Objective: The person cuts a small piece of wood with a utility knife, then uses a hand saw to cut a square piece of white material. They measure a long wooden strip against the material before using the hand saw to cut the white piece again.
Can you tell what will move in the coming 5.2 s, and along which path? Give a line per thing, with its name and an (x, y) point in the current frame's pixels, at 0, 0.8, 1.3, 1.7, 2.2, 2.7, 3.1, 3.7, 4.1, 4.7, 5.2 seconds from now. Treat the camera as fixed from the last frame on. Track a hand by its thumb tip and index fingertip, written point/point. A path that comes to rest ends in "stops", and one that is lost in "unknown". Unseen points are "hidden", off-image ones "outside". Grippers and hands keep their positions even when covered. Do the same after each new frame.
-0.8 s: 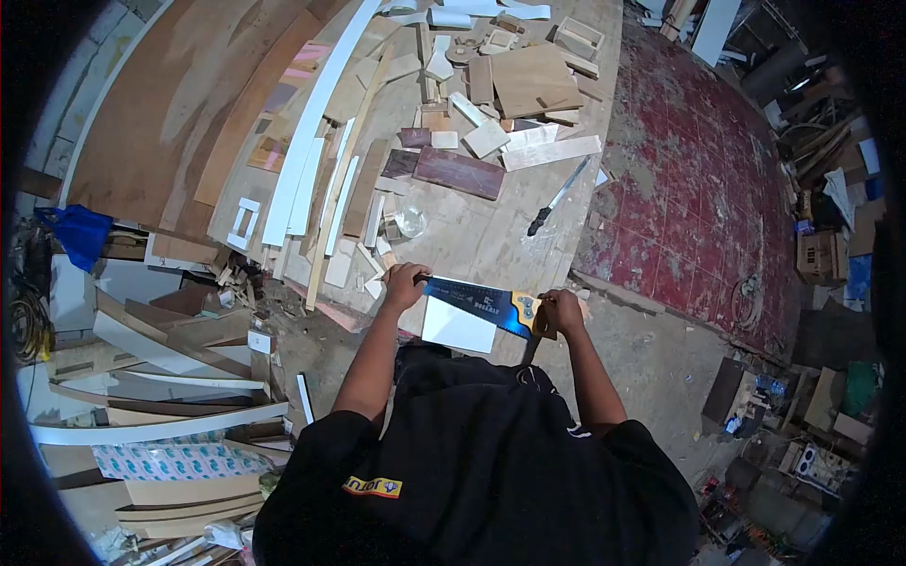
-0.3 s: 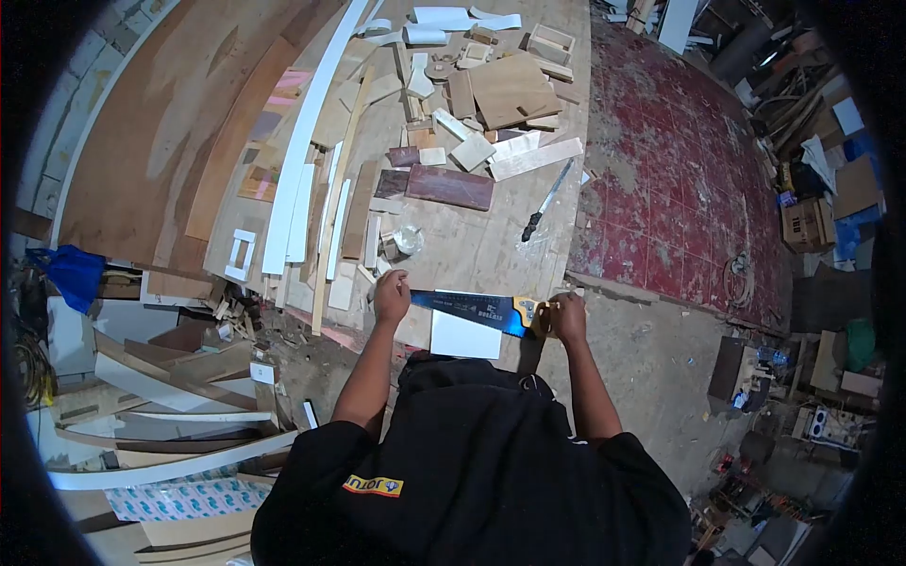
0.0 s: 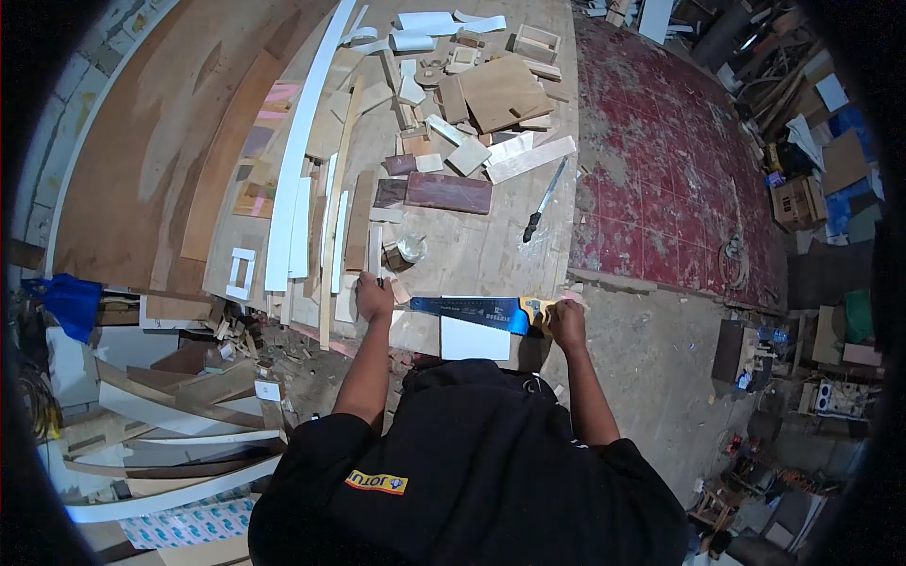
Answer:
dark pencil: (379, 280) (406, 302) hidden hidden hidden (576, 315) (540, 287) (488, 286) stops
left hand: (386, 279)/(372, 278) (399, 320)/(397, 313) (469, 337)/(470, 329) (516, 336)/(509, 324) (503, 336)/(488, 310) (510, 342)/(486, 309) (501, 356)/(484, 310) (492, 354)/(483, 314) stops
right hand: (552, 312)/(553, 311) (501, 322)/(511, 326) (508, 334)/(497, 306) (539, 330)/(536, 324) (575, 323)/(576, 319) (572, 319)/(575, 313) (532, 294)/(533, 289) (484, 294)/(485, 288) stops

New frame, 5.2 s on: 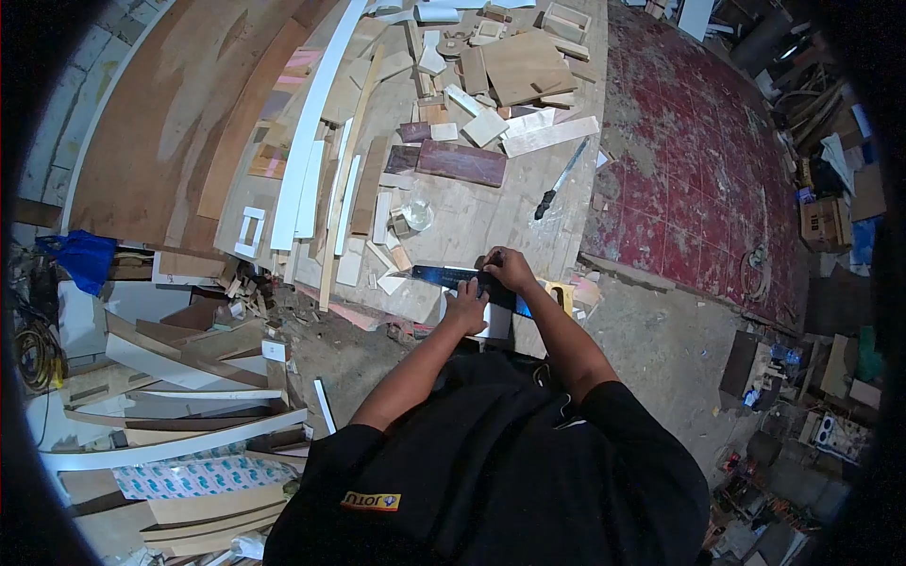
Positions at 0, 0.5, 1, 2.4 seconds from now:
hand saw with yellow handle: (493, 289) (494, 289) (496, 288) (543, 299)
dark pencil: (490, 260) (487, 260) (532, 254) hidden
left hand: (484, 326)/(485, 292) (485, 327)/(485, 293) (484, 326)/(487, 286) (459, 314)/(450, 280)
right hand: (487, 269)/(488, 262) (486, 268)/(486, 262) (525, 254)/(526, 251) (545, 358)/(553, 354)

